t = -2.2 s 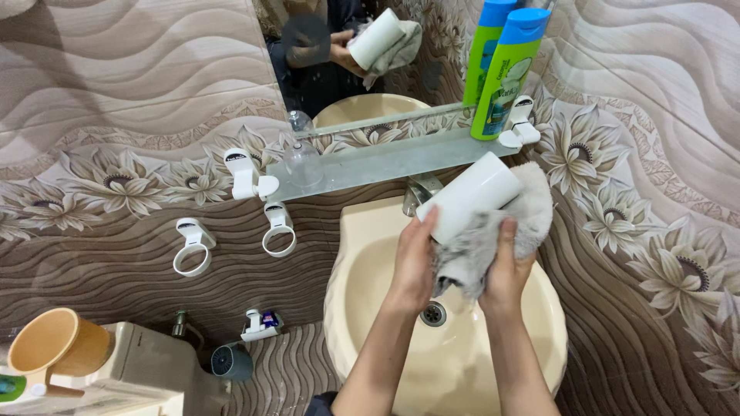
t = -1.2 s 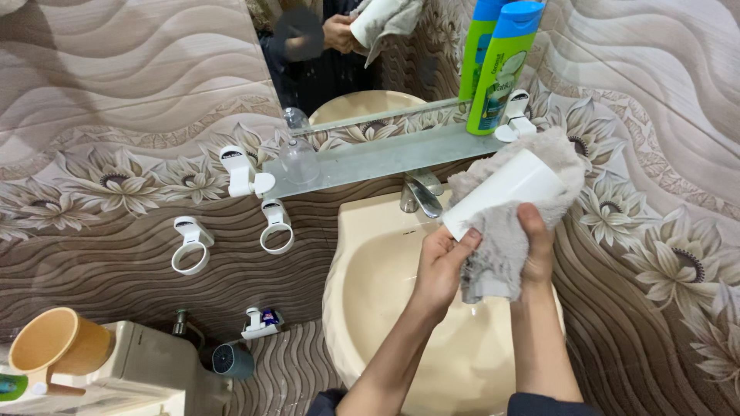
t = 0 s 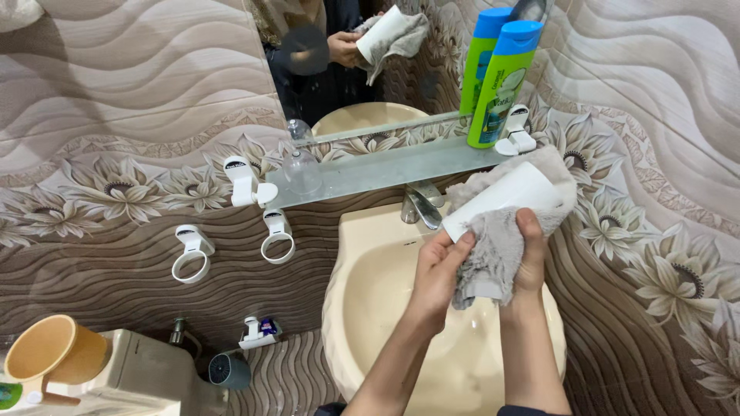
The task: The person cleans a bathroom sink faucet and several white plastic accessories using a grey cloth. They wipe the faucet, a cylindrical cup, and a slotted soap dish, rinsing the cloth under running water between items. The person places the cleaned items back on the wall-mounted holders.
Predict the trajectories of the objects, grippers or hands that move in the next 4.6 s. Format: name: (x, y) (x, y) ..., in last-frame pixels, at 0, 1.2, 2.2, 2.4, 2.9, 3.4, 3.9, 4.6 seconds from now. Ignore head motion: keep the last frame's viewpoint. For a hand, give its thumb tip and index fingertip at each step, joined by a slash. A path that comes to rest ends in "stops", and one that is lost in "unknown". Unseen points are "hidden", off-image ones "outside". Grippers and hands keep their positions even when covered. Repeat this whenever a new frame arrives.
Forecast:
white plastic cup: (497, 201) (497, 218) (409, 208) (415, 208) (405, 206) (414, 211) (422, 217) (424, 228)
grey cloth: (497, 237) (505, 262) (450, 263) (458, 260) (425, 293) (420, 320) (440, 293) (447, 346)
left hand: (468, 239)/(480, 229) (471, 239)/(457, 221) (402, 197)/(385, 194) (420, 196)/(371, 185) (404, 193)/(379, 184) (414, 202)/(389, 171) (413, 191)/(408, 180) (423, 198)/(426, 180)
right hand: (527, 216)/(509, 193) (542, 227)/(526, 209) (449, 275)/(457, 231) (450, 270)/(466, 228) (426, 286)/(433, 239) (434, 279)/(428, 253) (442, 302)/(437, 255) (447, 314)/(436, 288)

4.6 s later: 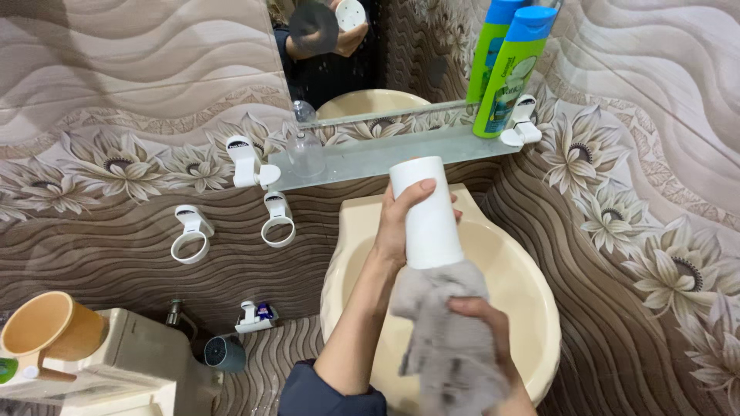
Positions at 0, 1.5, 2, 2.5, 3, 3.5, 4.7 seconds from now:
white plastic cup: (427, 215) (469, 213) (471, 241) (468, 246) (486, 266) (482, 271) (450, 274)
grey cloth: (445, 333) (510, 205) (514, 222) (502, 226) (534, 223) (523, 231) (490, 223)
left hand: (427, 184)/(430, 167) (471, 240)/(460, 201) (494, 286)/(482, 233) (493, 294)/(459, 244) (487, 299)/(520, 273) (503, 328)/(507, 250) (450, 233)/(459, 235)
right hand: (447, 301)/(436, 276) (465, 235)/(539, 175) (489, 225)/(497, 195) (473, 216)/(486, 197) (520, 213)/(511, 188) (492, 228)/(497, 194) (480, 219)/(474, 197)

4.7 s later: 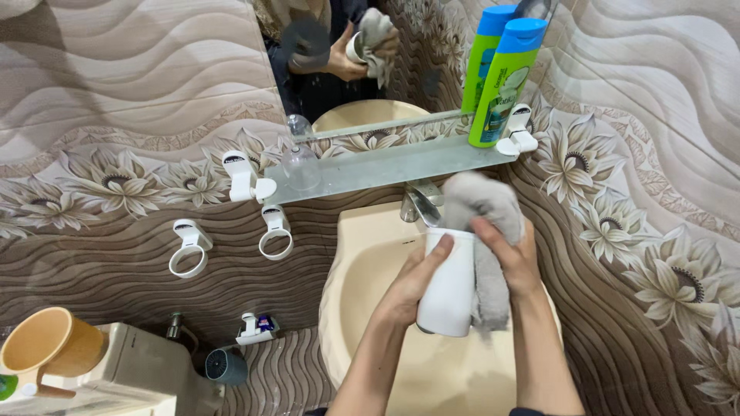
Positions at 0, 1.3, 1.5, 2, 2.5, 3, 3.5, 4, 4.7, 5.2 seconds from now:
white plastic cup: (447, 282) (401, 229) (414, 218) (430, 241) (410, 222) (448, 273) (446, 231) (447, 254) (453, 263) (457, 268)
grey cloth: (486, 231) (478, 242) (465, 252) (482, 274) (464, 244) (500, 276) (470, 265) (496, 265) (429, 257) (505, 251)
left hand: (447, 242)/(456, 242) (418, 208)/(376, 190) (436, 211)/(390, 185) (422, 226)/(432, 212) (425, 208)/(414, 202) (442, 233)/(437, 214) (429, 208)/(422, 207) (480, 258)/(465, 217) (431, 214)/(446, 202) (451, 231)/(435, 216)
right hand: (475, 227)/(469, 204) (493, 220)/(480, 213) (494, 241)/(458, 219) (529, 245)/(459, 222) (470, 247)/(467, 210) (500, 217)/(470, 227) (465, 241)/(472, 207) (495, 214)/(503, 194) (418, 268)/(451, 185) (503, 218)/(479, 200)

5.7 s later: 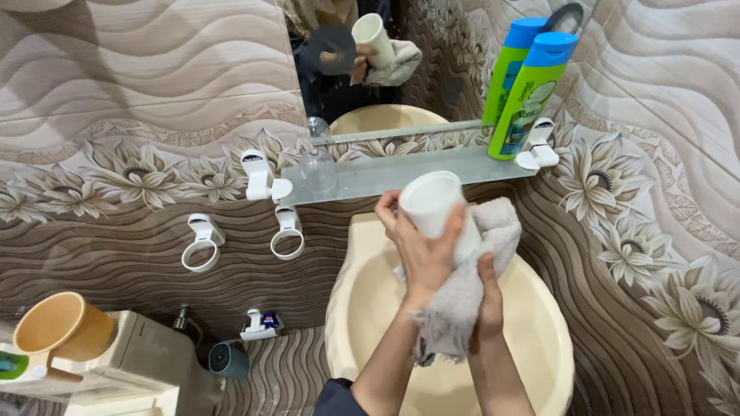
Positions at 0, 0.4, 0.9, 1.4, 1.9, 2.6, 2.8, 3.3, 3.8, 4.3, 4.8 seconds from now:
white plastic cup: (441, 216) (457, 235) (455, 217) (460, 231) (445, 221) (459, 243) (450, 234) (422, 222) (424, 220) (415, 205) (420, 184)
grey cloth: (467, 277) (472, 291) (474, 263) (475, 275) (471, 254) (573, 260) (528, 243) (475, 282) (482, 306) (464, 167) (445, 142)
left hand: (465, 210)/(420, 193) (493, 253)/(439, 200) (439, 218)/(432, 200) (465, 226)/(464, 215) (456, 226)/(446, 194) (469, 273)/(464, 202) (459, 261)/(454, 205) (435, 249)/(449, 207) (429, 244)/(444, 204) (438, 215)/(420, 179) (440, 175)/(416, 158)
right hand: (492, 249)/(455, 228) (483, 253)/(474, 233) (448, 271)/(460, 248) (472, 252)/(472, 238) (457, 248)/(466, 223) (577, 215)/(598, 187) (522, 238)/(588, 191) (462, 279)/(461, 235) (476, 258)/(466, 245) (497, 149)/(487, 146) (439, 151)/(479, 142)

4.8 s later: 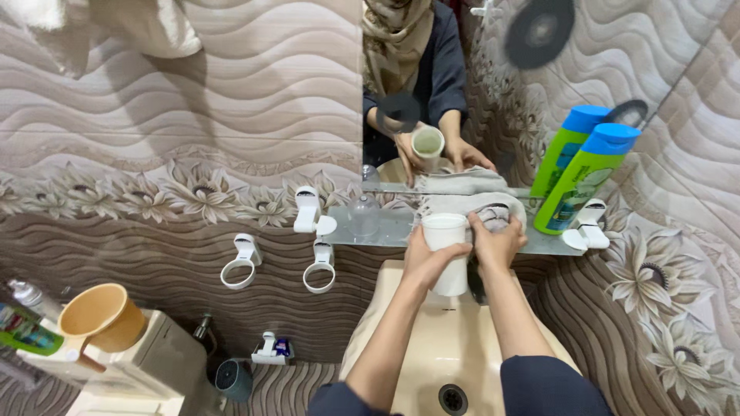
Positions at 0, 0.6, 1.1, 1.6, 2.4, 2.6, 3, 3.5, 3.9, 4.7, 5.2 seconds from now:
white plastic cup: (446, 252) (391, 259) (228, 257) (218, 251) (229, 270) stops
grey cloth: (480, 213) (480, 223) (480, 223) (480, 223) (480, 223) (480, 223) (480, 223) (480, 223) (480, 223) (471, 262) (313, 311)
left hand: (467, 248)/(447, 225) (420, 277)/(394, 244) (270, 270)/(238, 248) (238, 267)/(229, 241) (250, 296)/(240, 261) (249, 295)/(235, 256) (250, 298)/(228, 256) (307, 288)/(306, 265) (415, 260)/(420, 223) (448, 252)/(431, 219) (295, 324)/(310, 281)
right hand: (472, 221)/(514, 219) (420, 269)/(423, 260) (260, 287)/(269, 259) (240, 277)/(254, 245) (252, 294)/(256, 253) (255, 295)/(258, 255) (260, 288)/(263, 254) (307, 284)/(311, 272) (427, 243)/(446, 232) (466, 281)/(498, 261) (282, 323)/(338, 284)

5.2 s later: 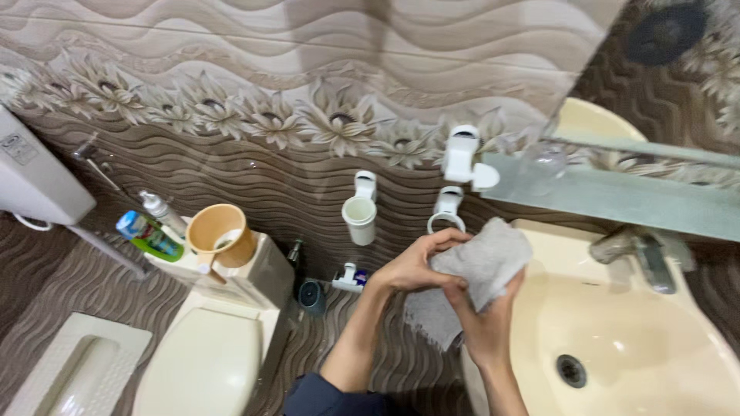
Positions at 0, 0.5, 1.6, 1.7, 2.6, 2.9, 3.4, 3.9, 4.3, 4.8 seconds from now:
grey cloth: (474, 275) (400, 254) (381, 255) (372, 273) (561, 371) (541, 352) (554, 336) stops
left hand: (460, 288)/(473, 241) (371, 215)/(359, 192) (378, 216)/(367, 187) (375, 217)/(355, 189) (508, 394)/(538, 353) (541, 404)/(578, 391) outside outside outside outside
right hand: (448, 286)/(512, 252) (398, 225)/(427, 212) (369, 258)/(386, 251) (373, 261)/(390, 254) (578, 363)/(607, 395) (590, 410)/(604, 394) outside outside outside outside

